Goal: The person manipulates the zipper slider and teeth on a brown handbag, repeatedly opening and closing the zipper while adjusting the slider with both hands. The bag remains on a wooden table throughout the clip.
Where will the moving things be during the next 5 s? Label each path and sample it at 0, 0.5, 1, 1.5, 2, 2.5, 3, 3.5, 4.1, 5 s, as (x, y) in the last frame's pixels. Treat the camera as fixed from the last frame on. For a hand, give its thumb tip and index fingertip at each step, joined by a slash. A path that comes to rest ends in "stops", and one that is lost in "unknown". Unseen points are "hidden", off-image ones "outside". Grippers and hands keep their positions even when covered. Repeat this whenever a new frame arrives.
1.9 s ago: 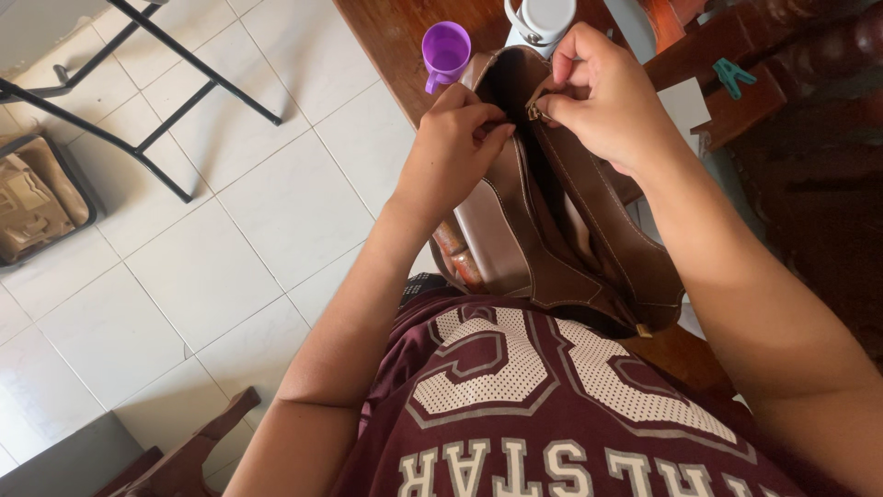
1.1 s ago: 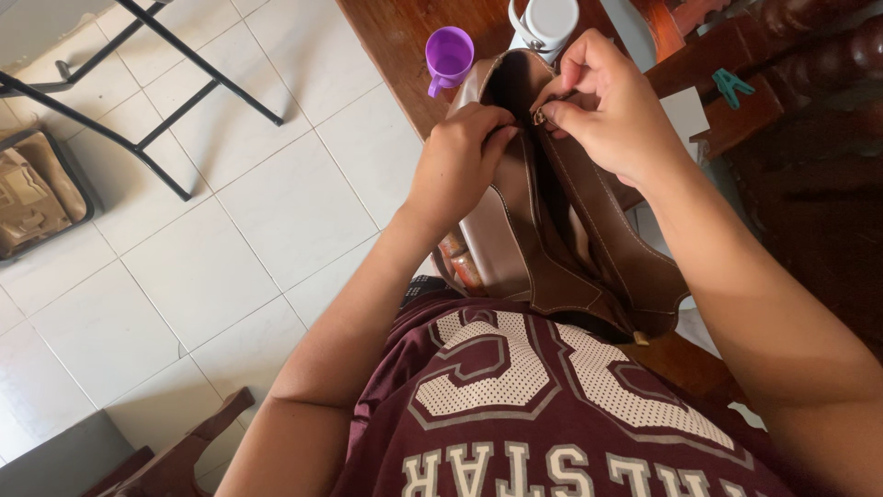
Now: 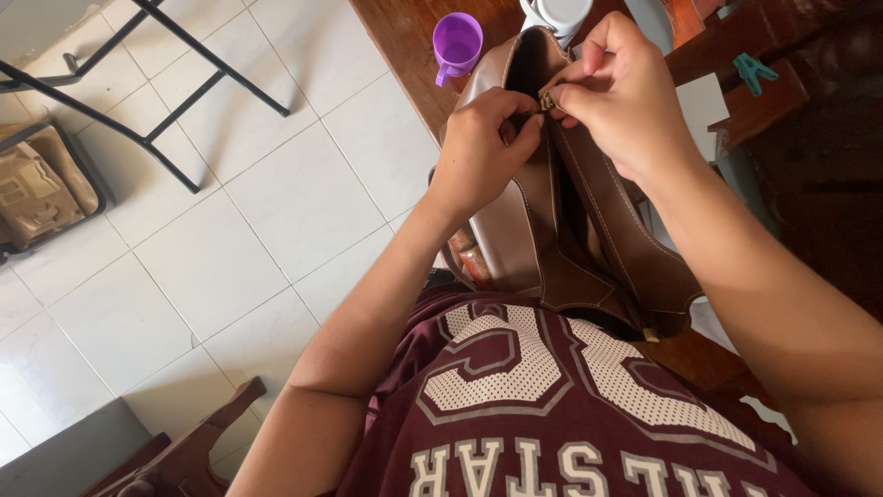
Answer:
left hand: (539, 122)/(532, 106) (533, 122)/(528, 111) (532, 118)/(533, 110) (526, 115)/(528, 109) (521, 117)/(525, 108) (525, 105)/(529, 99) (519, 118)/(523, 103) (526, 98)/(526, 98) (535, 117)/(528, 99) (527, 128)/(526, 105)
right hand: (557, 85)/(585, 66) (555, 95)/(561, 89) (558, 92)/(563, 80) (550, 96)/(552, 92) (546, 95)/(550, 91) (552, 91)/(551, 85) (543, 109)/(522, 90) (574, 72)/(594, 54) (569, 93)/(569, 78) (583, 95)/(569, 79)

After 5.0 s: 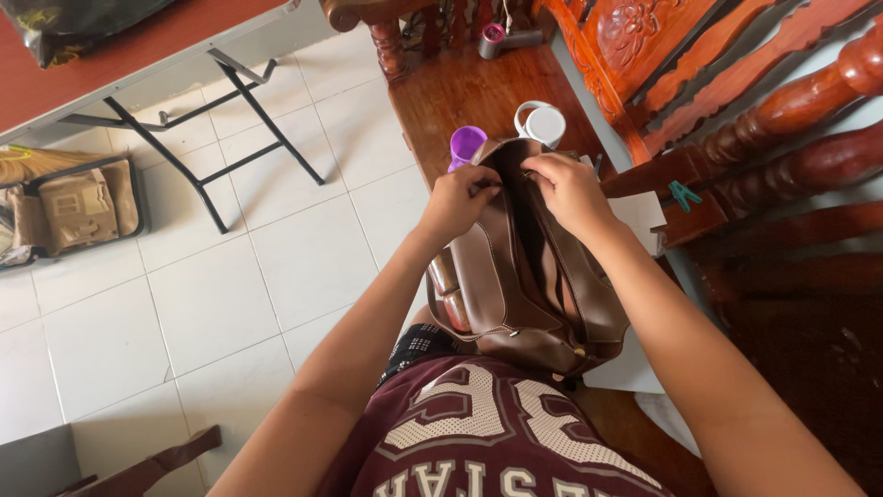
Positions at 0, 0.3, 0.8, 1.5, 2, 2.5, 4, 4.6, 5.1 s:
brown leather handbag: (531, 265) (531, 268) (534, 266) (532, 256) (520, 238) (524, 241) stops
left hand: (495, 193)/(496, 177) (494, 193)/(495, 178) (494, 192)/(495, 178) (515, 188)/(519, 175) (517, 181)/(516, 173) (518, 186)/(518, 179) (503, 193)/(506, 182) (508, 191)/(506, 182) (507, 184)/(506, 175)
right hand: (536, 176)/(527, 162) (533, 187)/(524, 173) (529, 192)/(523, 182) (541, 176)/(537, 165) (537, 166)/(532, 155) (536, 171)/(532, 161) (520, 176)/(514, 167) stops

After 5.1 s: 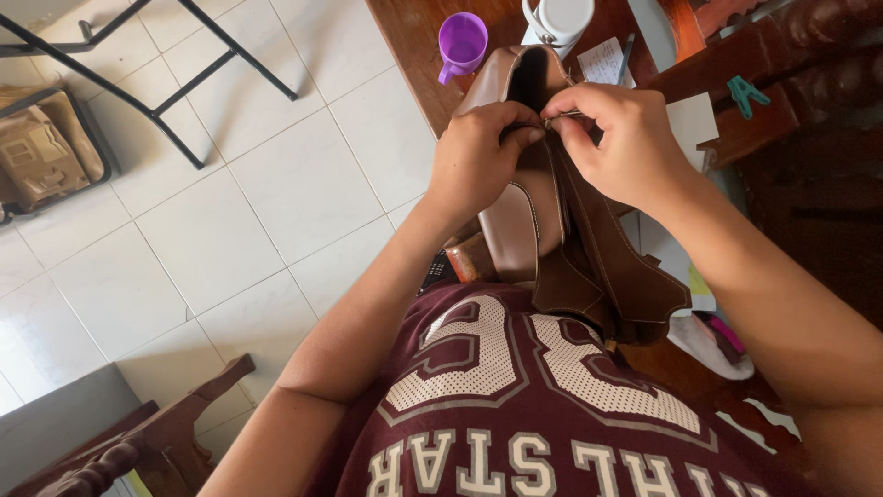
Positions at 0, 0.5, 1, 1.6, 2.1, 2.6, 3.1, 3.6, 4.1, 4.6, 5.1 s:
left hand: (536, 132)/(534, 119) (535, 137)/(525, 107) (542, 158)/(529, 134) (524, 144)/(522, 125) (517, 127)/(520, 120) (525, 122)/(526, 115) (526, 122)/(530, 111) (525, 138)/(526, 111) (522, 134)/(524, 116) (528, 132)/(531, 112) (529, 132)/(534, 116)

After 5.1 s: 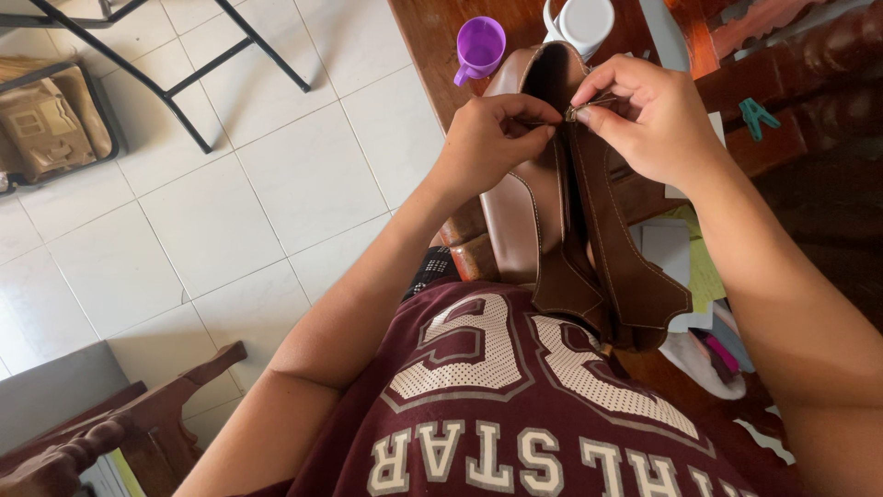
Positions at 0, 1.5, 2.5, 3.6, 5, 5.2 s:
brown leather handbag: (571, 211) (571, 210) (571, 210) (576, 211) (578, 232) (577, 232)
left hand: (549, 132)/(555, 117) (555, 129)/(543, 81) (555, 130)/(544, 76) (557, 128)/(557, 103) (527, 151)/(542, 133) (522, 146)/(535, 129)

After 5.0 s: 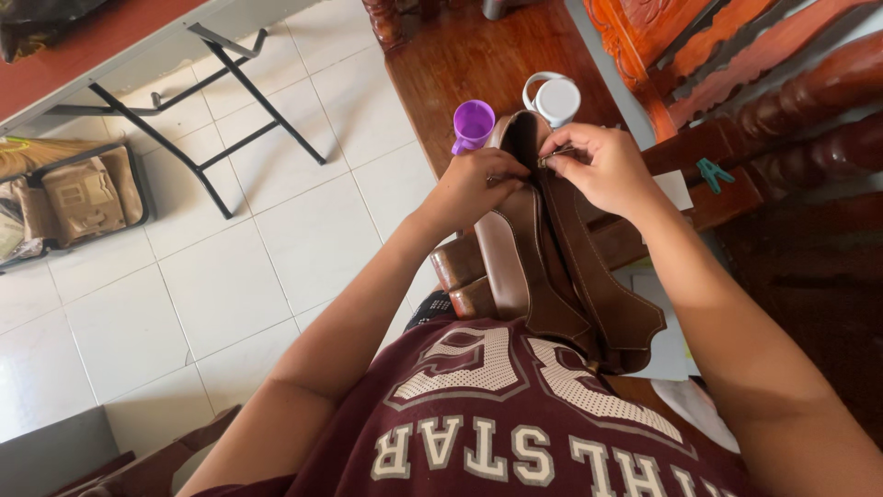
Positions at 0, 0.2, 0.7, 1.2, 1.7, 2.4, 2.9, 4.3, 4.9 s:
left hand: (512, 186)/(524, 172) (508, 182)/(519, 169) (507, 184)/(509, 171) (526, 187)/(513, 181) (502, 184)/(508, 179) (541, 169)/(540, 156) (538, 169)/(541, 162) (541, 173)/(546, 128) (539, 173)/(543, 136)
right hand: (551, 162)/(547, 155) (550, 163)/(545, 156) (547, 166)/(541, 160) (547, 166)/(541, 157) (545, 167)/(540, 159) (568, 157)/(568, 145) (563, 157)/(562, 146) (566, 159)/(556, 152) (562, 165)/(553, 157)

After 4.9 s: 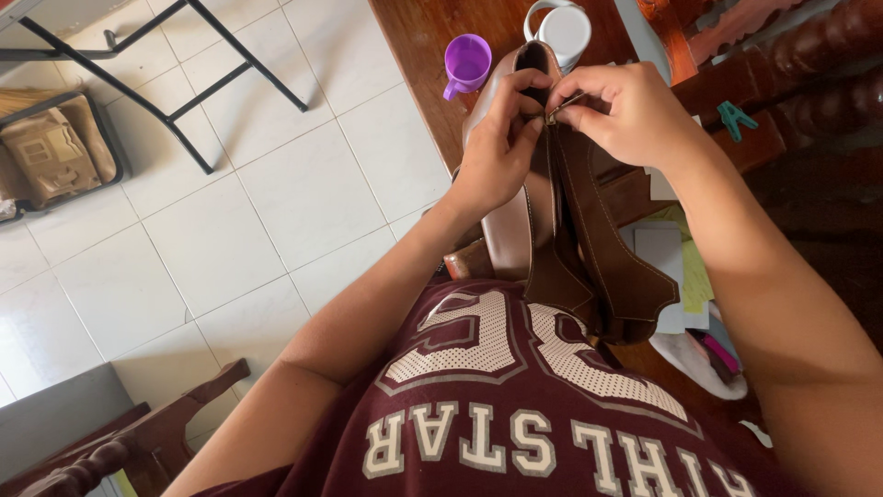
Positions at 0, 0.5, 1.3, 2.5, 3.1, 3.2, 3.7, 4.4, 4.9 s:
brown leather handbag: (566, 207) (567, 210) (565, 214) (562, 221) (557, 223) (557, 223) (565, 214) stops
left hand: (537, 126)/(541, 81) (534, 124)/(536, 81) (533, 127)/(539, 83) (523, 130)/(519, 97) (516, 118)/(517, 79) (518, 119)/(515, 80) (532, 125)/(528, 80) (532, 131)/(531, 114) (520, 136)/(525, 121)
right hand: (564, 115)/(553, 107) (561, 121)/(552, 117) (557, 119)/(550, 113) (544, 129)/(543, 119) (532, 141)/(535, 135) (539, 132)/(542, 126) (561, 114)/(566, 106) stops

